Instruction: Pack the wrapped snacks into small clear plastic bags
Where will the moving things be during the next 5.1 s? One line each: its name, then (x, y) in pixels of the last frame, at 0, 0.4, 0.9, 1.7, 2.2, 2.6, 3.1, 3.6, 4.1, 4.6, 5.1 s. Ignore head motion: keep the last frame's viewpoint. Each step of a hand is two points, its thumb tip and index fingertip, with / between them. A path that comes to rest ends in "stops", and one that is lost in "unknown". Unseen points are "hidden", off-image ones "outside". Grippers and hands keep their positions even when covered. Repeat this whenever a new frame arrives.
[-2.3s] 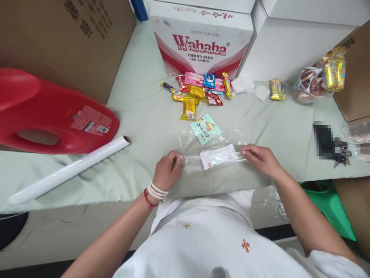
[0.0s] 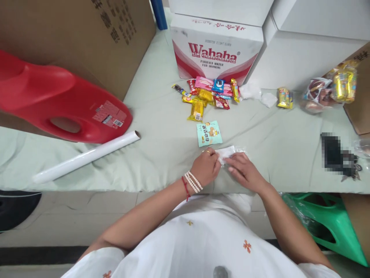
white snack packet: (225, 154) (231, 155) (217, 162) (223, 156) (291, 121) (289, 113) (292, 117) stops
clear plastic bag: (227, 154) (232, 155) (217, 162) (223, 156) (291, 121) (289, 113) (292, 117) stops
clear plastic bag: (268, 99) (268, 99) (268, 99) (268, 99) (268, 99) (268, 99) (267, 98) (236, 146) (221, 156) (219, 159) (228, 156)
left hand: (218, 160)/(221, 160) (220, 155)/(218, 158) (220, 158)/(218, 153) (224, 156)/(220, 156) unknown
right hand: (232, 167)/(224, 158) (243, 150)/(243, 149) (225, 160)/(217, 157) (221, 172)/(222, 154) (291, 125)/(297, 121) (296, 116)/(293, 115) (272, 102)/(270, 101) (242, 154)/(237, 151) (250, 158)/(252, 158) (219, 161)/(220, 165) (236, 159)/(238, 162)

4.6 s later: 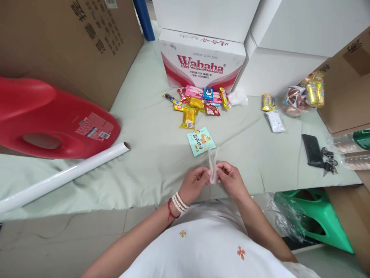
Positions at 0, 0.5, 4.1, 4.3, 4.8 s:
clear plastic bag: (213, 165) (221, 162) hidden (189, 161) (203, 149)
clear bag of brown snacks: (295, 100) (295, 100) (308, 79) (311, 78) (307, 79)
left hand: (213, 173)/(212, 179) (205, 164)/(200, 168) unknown
right hand: (213, 168)/(214, 171) (229, 164)/(231, 167) (307, 104)/(305, 103) (308, 105)/(305, 103) unknown

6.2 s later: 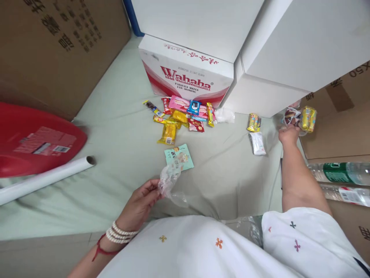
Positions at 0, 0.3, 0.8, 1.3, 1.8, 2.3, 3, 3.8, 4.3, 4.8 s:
clear plastic bag: (172, 179) (175, 177) (191, 178) (183, 182) (175, 185) (185, 172) (197, 180) (228, 180) (214, 163) (206, 184)
clear bag of brown snacks: (291, 117) (280, 124) (277, 129) (277, 129) (272, 121) (272, 124) stops
left hand: (163, 189)/(164, 183) (172, 179)/(167, 179) (186, 176)/(183, 178) (173, 173)/(169, 176) (161, 188)/(156, 189) (179, 178)/(176, 181) (184, 180)/(177, 182) (185, 179)/(178, 172) (193, 172)/(189, 172) (188, 164)/(187, 170)
right hand: (280, 130)/(285, 125) (275, 136)/(278, 131) (194, 173)/(192, 173) (243, 149)/(245, 145) (264, 133)/(268, 128) (193, 178)/(196, 167) (193, 176)/(195, 175) (260, 170)/(260, 170) (190, 188)/(184, 178) (228, 184)/(220, 174)

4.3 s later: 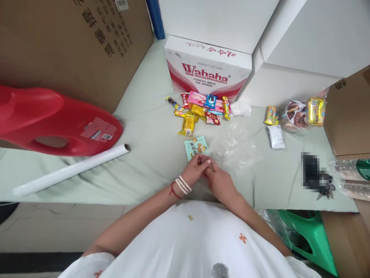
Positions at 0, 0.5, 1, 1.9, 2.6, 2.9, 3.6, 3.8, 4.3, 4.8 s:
clear plastic bag: (231, 153) (224, 171) (229, 167) (231, 164) (229, 162) (229, 164) (224, 171) (222, 170) stops
pink snack packets: (198, 99) (198, 99) (198, 99) (198, 99) (198, 99) (198, 99) (198, 99) (198, 99) (198, 99) (222, 102)
left hand: (212, 159)/(207, 160) (207, 152)/(205, 159) (200, 160)/(202, 158) (207, 174)/(220, 164) (211, 162)/(208, 167) (207, 173)/(214, 166) (211, 171)/(210, 167) (202, 174)/(207, 162) (200, 177)/(207, 162) (199, 177)/(207, 163)
right hand: (208, 175)/(202, 166) (246, 171)/(238, 161) (225, 163)/(225, 153) (230, 158)/(233, 149) (230, 157)/(233, 148) (230, 157)/(233, 148) (233, 159)/(236, 150) (251, 153)/(246, 149) (217, 113)/(217, 100) (217, 109)/(224, 104)

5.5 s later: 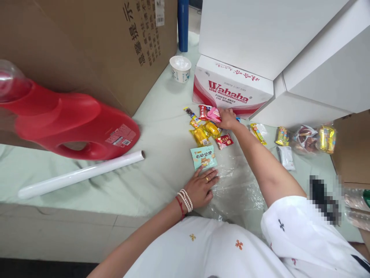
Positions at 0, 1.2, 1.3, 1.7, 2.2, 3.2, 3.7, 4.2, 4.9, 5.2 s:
clear plastic bag: (234, 185) (233, 191) (233, 192) (231, 190) (234, 192) (237, 183) (237, 187) (240, 189) stops
pink snack packets: (214, 115) (243, 180) (232, 181) (230, 184) (232, 184) (236, 184) (234, 185) (233, 187) (237, 187) (238, 189)
left hand: (212, 192)/(221, 179) (206, 192)/(216, 171) (204, 193)/(216, 172) (194, 205)/(213, 190) (203, 204)/(206, 205) (227, 191)/(236, 186) (217, 186)/(226, 186) (216, 183)/(216, 183) (234, 185)/(230, 172) (235, 185)/(229, 177)
right hand: (214, 126)/(218, 111) (240, 190)/(241, 169) (233, 192)/(229, 170) (233, 192)/(227, 174) (250, 216)/(247, 202) (236, 163)/(234, 162) (241, 193)/(228, 187) (242, 198)/(228, 192) (252, 189)/(254, 187) (246, 188)/(244, 191)

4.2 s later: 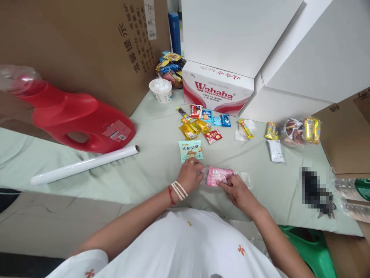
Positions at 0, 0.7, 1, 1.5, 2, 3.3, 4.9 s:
clear plastic bag: (224, 178) (227, 179) (223, 179) (227, 173) (260, 140) (260, 136) hidden
pink snack packets: (219, 177) (224, 178) (223, 179) (227, 173) (260, 140) (260, 136) hidden
white paper cup: (161, 90) (161, 90) (161, 90) (161, 90) (161, 90) (192, 154) (200, 165)
wad of clear plastic bags: (161, 85) (161, 85) (161, 85) (161, 85) (161, 85) (202, 130) (234, 119)
left hand: (204, 174)/(203, 174) (221, 176)/(218, 164) (222, 176)/(217, 169) (228, 191)/(235, 179) (181, 181)/(184, 177) (182, 163)/(193, 155) (185, 176)/(192, 177)
right hand: (229, 188)/(215, 183) (240, 180)/(242, 179) (230, 177)/(229, 181) (233, 183)/(231, 175) (263, 141)/(261, 141) (256, 156)/(254, 153) (236, 129)/(241, 125)

